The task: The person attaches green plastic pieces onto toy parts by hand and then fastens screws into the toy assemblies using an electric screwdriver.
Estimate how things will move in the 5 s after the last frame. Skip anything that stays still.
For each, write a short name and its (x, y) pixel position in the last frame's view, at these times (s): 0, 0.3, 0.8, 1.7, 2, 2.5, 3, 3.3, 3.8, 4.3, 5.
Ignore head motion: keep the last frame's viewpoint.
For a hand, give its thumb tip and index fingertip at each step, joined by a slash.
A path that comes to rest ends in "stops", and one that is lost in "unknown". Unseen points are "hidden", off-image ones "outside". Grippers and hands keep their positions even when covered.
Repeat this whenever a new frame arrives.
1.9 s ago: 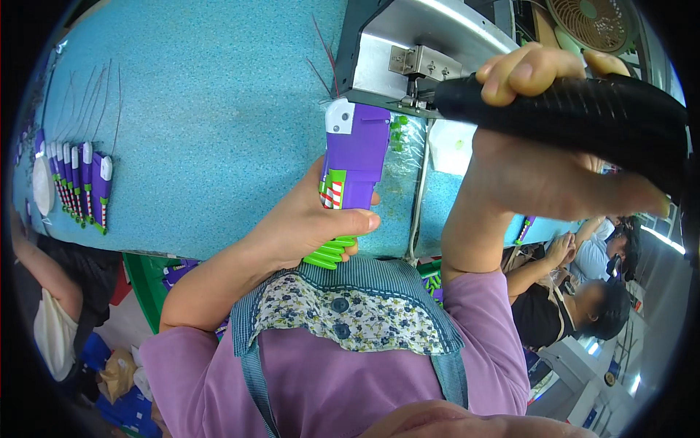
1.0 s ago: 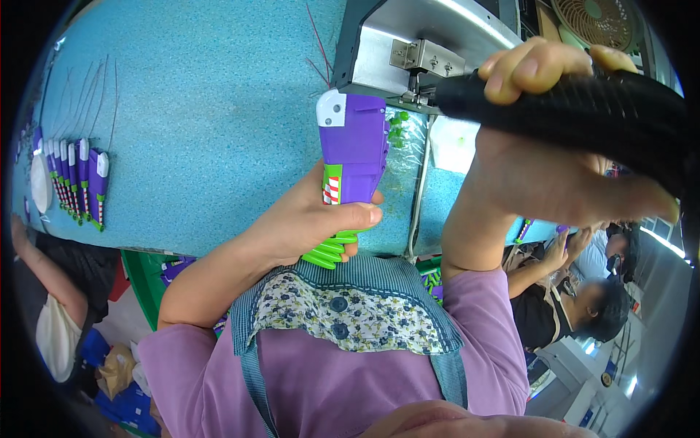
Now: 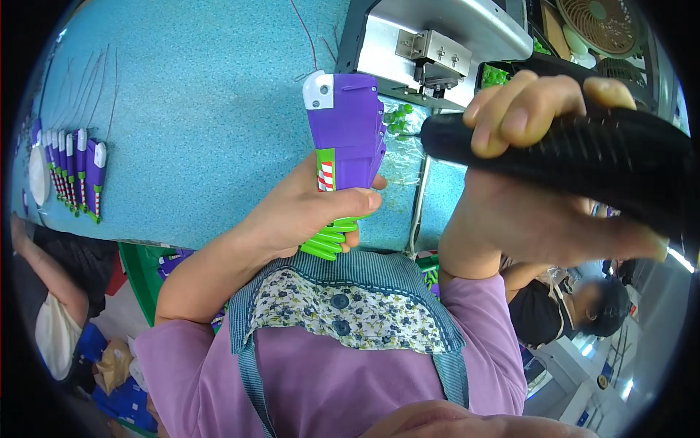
black electric screwdriver: (563, 153) (552, 167) (573, 113) (555, 173) (512, 166) (502, 174) (500, 183) (498, 178) stops
stack of purple toy wings: (343, 162) (349, 159) (344, 160) (288, 127) (194, 4) outside hidden hidden hidden hidden hidden
bunch of three purple toy wings: (87, 174) (87, 174) (87, 174) (87, 174) (87, 174) (87, 174) (87, 174) (87, 174) (49, 230) (124, 190) (155, 239)
left hand: (382, 200)/(370, 167) (386, 199)/(372, 163) (382, 197)/(378, 165) (324, 157)/(341, 143) outside/(236, 15) unknown
right hand: (638, 300)/(622, 69) (612, 300)/(540, 52) (654, 261)/(633, 52) (639, 279)/(617, 95) (560, 220)/(492, 108) (534, 219)/(468, 131) (534, 234)/(482, 128) (539, 226)/(482, 119) (536, 220)/(480, 116) (537, 224)/(480, 118) (532, 224)/(471, 120)

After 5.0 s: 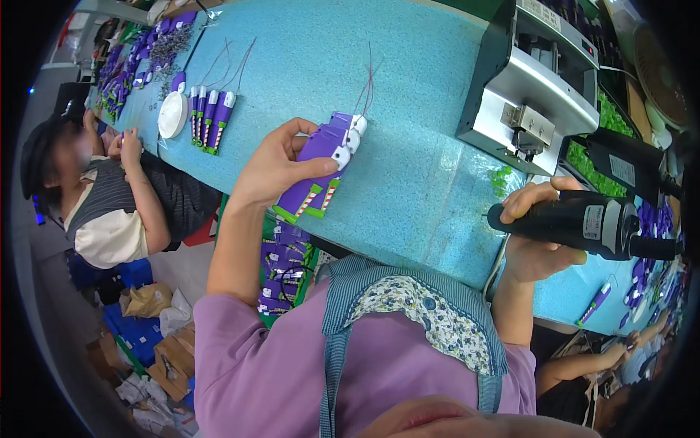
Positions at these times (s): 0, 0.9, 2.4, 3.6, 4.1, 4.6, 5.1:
black electric screwdriver: (565, 221) (629, 159) (594, 233) (582, 234) (602, 201) (576, 204) (605, 183)
bunch of three purple toy wings: (323, 166) (440, 210) (457, 218) (454, 212) (458, 232) stops
left hand: (331, 160)/(321, 136) (465, 218)/(461, 181) (478, 235)/(478, 181) (479, 221)/(475, 179) (482, 243)/(482, 198) (484, 254)/(489, 205) (487, 242)/(487, 200)
right hand: (588, 267)/(552, 174) (672, 269)/(643, 104) (625, 362)/(612, 165) (631, 342)/(602, 163) (668, 303)/(632, 123) (637, 319)/(593, 122) (669, 293)/(630, 113)

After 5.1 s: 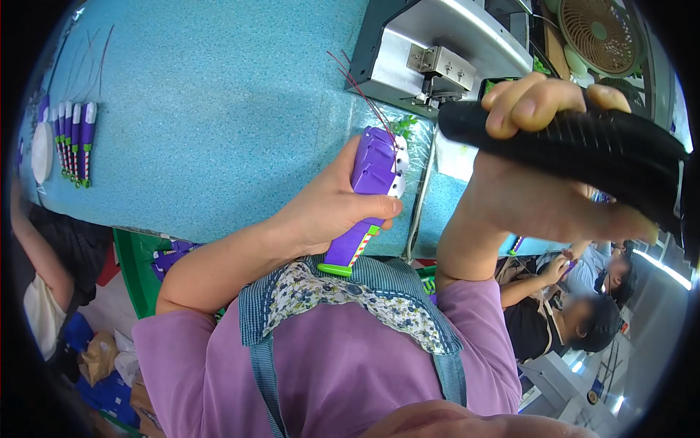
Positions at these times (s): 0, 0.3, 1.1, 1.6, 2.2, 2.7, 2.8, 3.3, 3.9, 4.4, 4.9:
black electric screwdriver: (563, 147) (542, 193) (555, 186) (525, 206) (540, 219) (530, 214) (529, 208) (508, 184) (511, 189) (513, 192) (481, 173)
bunch of three purple toy wings: (367, 199) (373, 202) (368, 190) (370, 193) (322, 165) (342, 7) (335, 8) stops
bunch of three purple toy wings: (80, 142) (80, 142) (80, 142) (80, 142) (80, 142) (80, 142) (80, 142) (90, 126) (165, 146) (176, 155) (260, 212)
left hand: (404, 209)/(394, 159) (412, 213)/(400, 161) (408, 183)/(387, 155) (408, 186)/(392, 155) (286, 129)/(366, 122) outside (275, 5)/outside (128, 121)/(89, 111) (178, 126)/(153, 95) (188, 144)/(168, 111) (271, 240)/(288, 142)
right hand: (636, 259)/(613, 83) (617, 327)/(603, 97) (639, 303)/(633, 109) (599, 355)/(597, 108) (578, 275)/(559, 160) (573, 256)/(542, 157) (575, 247)/(542, 152) (567, 225)/(507, 120) unknown

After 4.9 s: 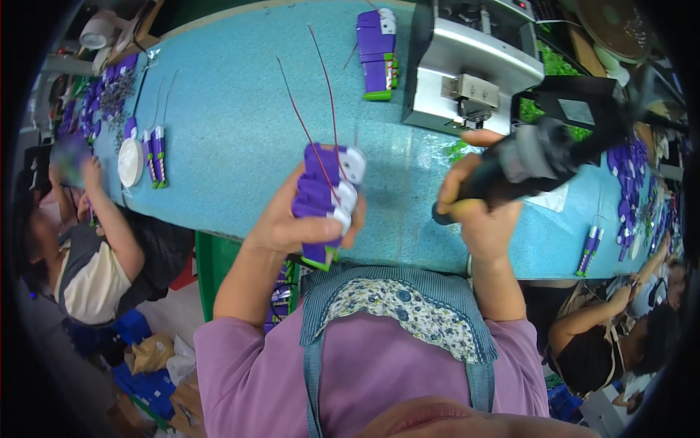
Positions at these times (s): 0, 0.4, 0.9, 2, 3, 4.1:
black electric screwdriver: (505, 173) (505, 148) (587, 108) (569, 147) (568, 142) (556, 162)
bunch of three purple toy wings: (327, 204) (374, 222) (406, 198) (418, 205) (416, 199) (428, 215)
left hand: (337, 234)/(353, 164) (364, 265)/(408, 203) (435, 197)/(422, 160) (445, 206)/(438, 172) (442, 195)/(432, 167) (455, 220)/(447, 179)
right hand: (461, 197)/(468, 130) (430, 184)/(467, 113) (657, 193)/(568, 35) (654, 259)/(576, 67) (663, 236)/(578, 58) (649, 283)/(576, 74)

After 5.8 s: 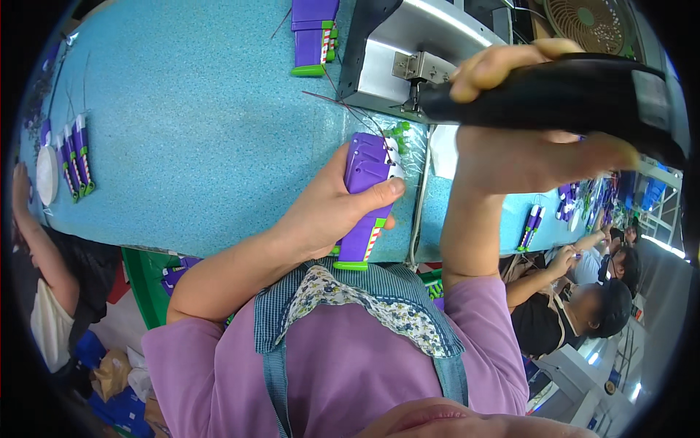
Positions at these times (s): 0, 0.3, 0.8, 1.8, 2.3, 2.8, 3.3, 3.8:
black electric screwdriver: (552, 99) (607, 177) (478, 143) (469, 121) (460, 111) (455, 92) (463, 75) (469, 74)
bunch of three purple toy wings: (367, 199) (357, 186) (262, 154) (262, 134) (247, 133) (271, 122) (286, 107) (286, 90)
left hand: (406, 185)/(388, 159) (386, 170)/(372, 145) (243, 141)/(269, 142) (245, 121)/(273, 111) (215, 193)/(249, 185) (246, 94)/(272, 93) (260, 82)/(295, 77) (255, 90)/(283, 86)
right hand: (628, 210)/(586, 51) (635, 276)/(613, 107) (508, 163)/(445, 111) (488, 135)/(445, 96) (473, 117)/(441, 81) (468, 101)/(443, 65) (463, 86)/(443, 57) (468, 85)/(438, 65)

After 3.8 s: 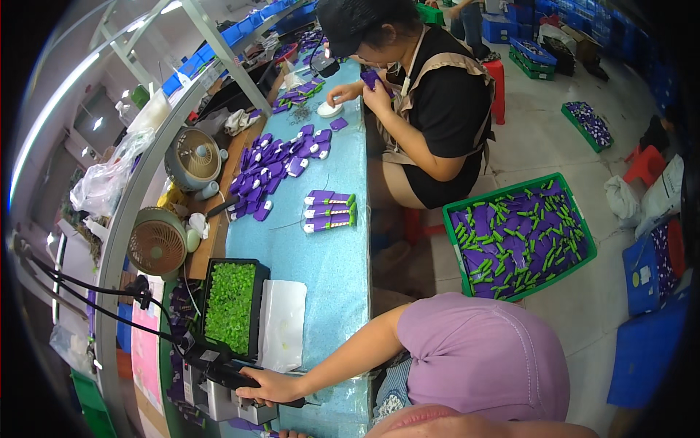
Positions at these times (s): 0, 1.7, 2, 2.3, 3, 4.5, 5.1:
black electric screwdriver: (235, 379) (249, 383) (249, 384) (252, 384) (253, 383) (255, 408) (257, 400)
bunch of three purple toy wings: (282, 435) outside outside outside outside (296, 437) outside
left hand: outside/(281, 435) outside/(283, 433) outside outside outside/(286, 428) (297, 437)/(286, 419) outside/(269, 431)
right hand: (236, 391)/(241, 387) (245, 396)/(242, 381) (246, 397)/(243, 382) (248, 398)/(246, 385) (249, 395)/(248, 381) (266, 416)/(250, 403) (263, 405)/(251, 398)

